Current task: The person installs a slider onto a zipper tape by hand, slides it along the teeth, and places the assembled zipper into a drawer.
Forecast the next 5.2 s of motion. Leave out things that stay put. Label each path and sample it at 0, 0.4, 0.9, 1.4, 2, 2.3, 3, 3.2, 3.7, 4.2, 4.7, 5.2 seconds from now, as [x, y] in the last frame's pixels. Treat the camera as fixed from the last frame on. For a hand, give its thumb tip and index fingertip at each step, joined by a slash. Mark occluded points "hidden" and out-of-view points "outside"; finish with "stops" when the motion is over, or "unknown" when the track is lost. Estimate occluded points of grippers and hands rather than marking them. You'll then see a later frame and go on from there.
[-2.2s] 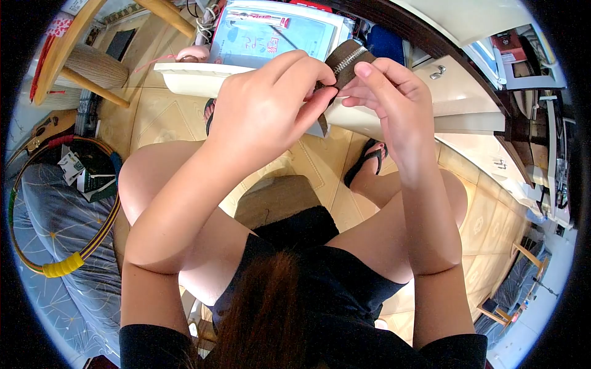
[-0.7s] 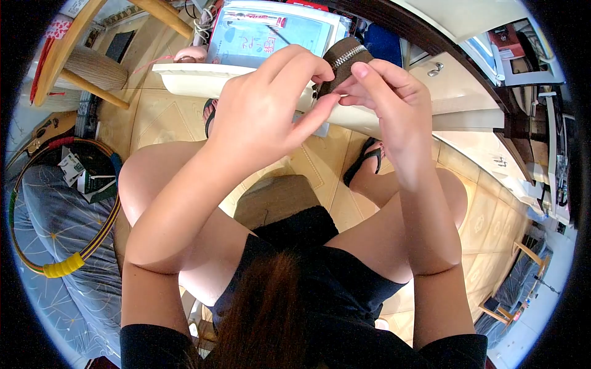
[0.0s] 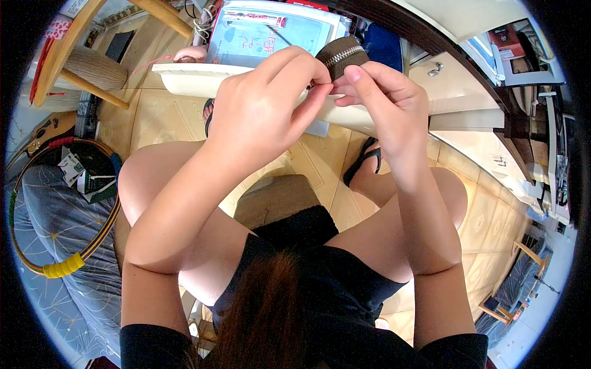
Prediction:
brown zipper with metal teeth and slider: [340, 57] [341, 55] [352, 55] [345, 58] [346, 59] [353, 57] [357, 55] [354, 60] [344, 57] [349, 55] [336, 51] [343, 53]
left hand: [315, 84]/[315, 78] [312, 87]/[313, 81] [307, 85]/[302, 79] [318, 95]/[318, 79] [314, 93]/[317, 87] [315, 104]/[318, 99] [327, 107]/[316, 89] [320, 101]/[310, 92] [320, 101]/[321, 96] [311, 94]/[314, 88] [319, 100]/[325, 89] [314, 95]/[317, 89]
right hand: [350, 69]/[337, 72] [360, 60]/[344, 68] [387, 45]/[371, 53] [373, 53]/[360, 56] [376, 54]/[358, 60] [388, 49]/[371, 55] [397, 50]/[386, 53] [396, 51]/[382, 52] [352, 67]/[353, 46] [360, 62]/[367, 39] [342, 74]/[356, 42] [348, 67]/[365, 41]

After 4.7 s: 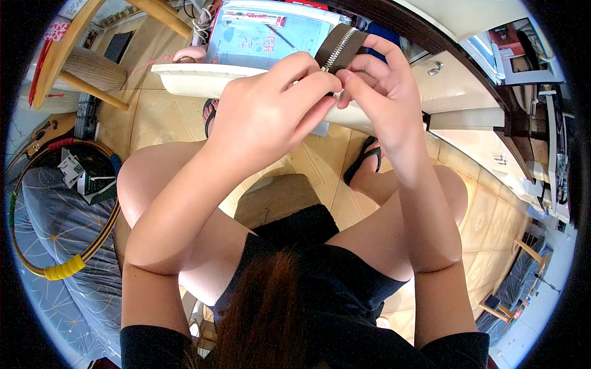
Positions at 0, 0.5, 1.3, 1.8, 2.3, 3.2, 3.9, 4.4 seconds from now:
brown zipper with metal teeth and slider: [337, 51] [343, 52] [339, 50] [337, 48] [346, 48] [348, 50] [344, 54] [357, 50]
left hand: [320, 100]/[326, 89] [314, 95]/[318, 89] [317, 101]/[322, 86] [315, 97]/[318, 88] [315, 99]/[318, 93] [321, 101]/[320, 85] [314, 94]/[314, 89] [309, 103]/[306, 97]
right hand: [343, 73]/[357, 41] [349, 67]/[365, 41] [343, 72]/[360, 42] [338, 77]/[357, 42] [350, 64]/[372, 35] [355, 61]/[376, 37] [351, 64]/[362, 45] [369, 55]/[381, 41]

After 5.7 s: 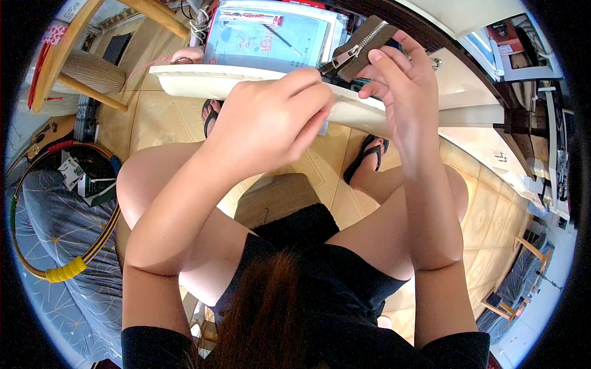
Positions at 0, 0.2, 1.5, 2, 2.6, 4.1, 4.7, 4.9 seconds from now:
brown zipper with metal teeth and slider: [361, 45] [360, 46] [314, 73] [299, 70] [286, 57] [339, 83] [365, 73] [358, 73]
left hand: [319, 111]/[318, 106] [313, 119]/[304, 116] [309, 65]/[306, 73] [294, 55]/[292, 68] [272, 39]/[271, 57] [331, 101]/[323, 112] [317, 45]/[339, 72] [327, 33]/[352, 63]
right hand: [375, 50]/[388, 34] [371, 52]/[387, 34] [331, 81]/[332, 49] [331, 84]/[324, 52] [316, 152]/[307, 145] [365, 64]/[328, 53] [374, 65]/[342, 60] [370, 75]/[336, 65]

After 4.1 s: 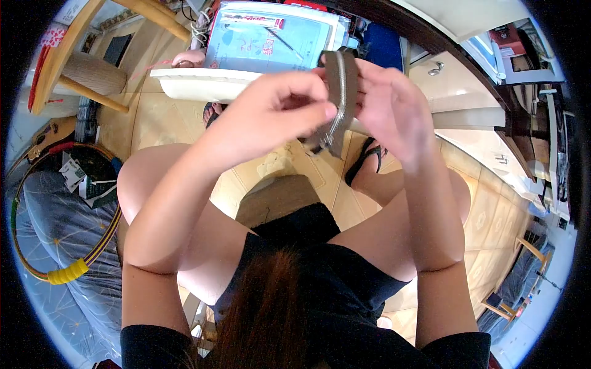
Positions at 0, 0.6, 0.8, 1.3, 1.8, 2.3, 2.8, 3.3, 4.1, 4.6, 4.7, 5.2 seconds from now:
brown zipper with metal teeth and slider: [342, 92] [368, 81] [361, 81] [363, 59] [360, 60] [354, 60] [353, 62] [353, 61] [354, 61] stops
left hand: [334, 111]/[326, 121] [320, 52]/[342, 79] [330, 40]/[355, 69] [358, 33]/[374, 41] [353, 42]/[367, 49] [348, 40]/[363, 43] [344, 36]/[360, 46] [346, 36]/[361, 45] [349, 40]/[362, 47] [359, 65]/[362, 50] [359, 66]/[361, 51] [359, 66]/[364, 54]
right hand: [368, 73]/[331, 60] [378, 74]/[345, 67] [373, 84]/[339, 73] [379, 89]/[363, 80] [384, 80]/[373, 86] [378, 83]/[367, 86] [374, 86]/[370, 91] [374, 81]/[367, 83] [376, 78]/[368, 84] [387, 74]/[379, 80] [387, 75]/[380, 81] [388, 76]/[378, 85]

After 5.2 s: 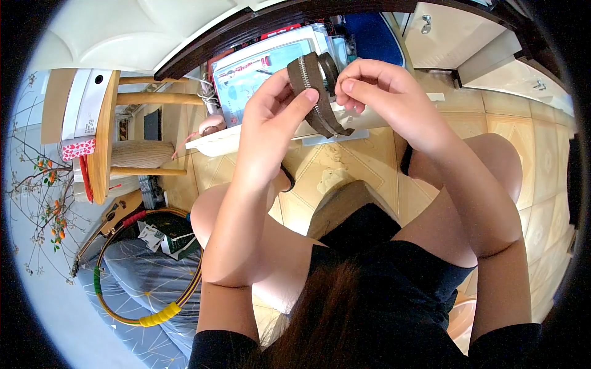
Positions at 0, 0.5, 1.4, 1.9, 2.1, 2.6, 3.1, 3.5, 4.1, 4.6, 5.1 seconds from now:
brown zipper with metal teeth and slider: [312, 87] [299, 89] [287, 101] [320, 100] [319, 100] [309, 98] [309, 100] [315, 107] [329, 91] [325, 90] [322, 85]
left hand: [313, 91]/[316, 73] [287, 83]/[293, 63] [260, 77]/[270, 60] [315, 98]/[314, 83] [323, 108]/[315, 77] [309, 98]/[300, 65] [307, 97]/[301, 68] [297, 86]/[306, 73] [320, 99]/[319, 103] [316, 93]/[312, 112] [311, 91]/[307, 95]
right hand: [344, 83]/[341, 97] [360, 186]/[352, 177] [328, 138]/[330, 140] [327, 94]/[324, 109] [325, 93]/[329, 106] [325, 89]/[329, 100] [329, 91]/[333, 100] [334, 103]/[321, 83] [342, 90]/[341, 94] [338, 77]/[334, 84] [334, 79]/[330, 89]

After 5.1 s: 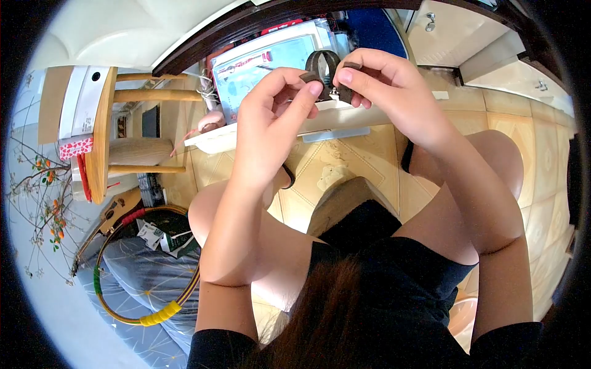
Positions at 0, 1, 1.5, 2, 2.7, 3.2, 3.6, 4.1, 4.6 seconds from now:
brown zipper with metal teeth and slider: [328, 81] [340, 95] [334, 89] [315, 78] [340, 85] [358, 80] [347, 89] [345, 88] [341, 88]
left hand: [317, 88]/[313, 92] [340, 112]/[331, 112] [314, 89]/[310, 95] [279, 69]/[287, 79] [300, 74]/[319, 75] [346, 111]/[343, 112] [340, 104]/[334, 103] [323, 89]/[327, 93] [329, 97]/[327, 99]
right hand: [341, 75]/[337, 86] [343, 84]/[344, 89] [362, 62]/[360, 74] [348, 117]/[344, 101] [351, 92]/[354, 105] [381, 53]/[367, 69] [352, 84]/[358, 98] [348, 87]/[349, 96] [346, 83]/[349, 92]

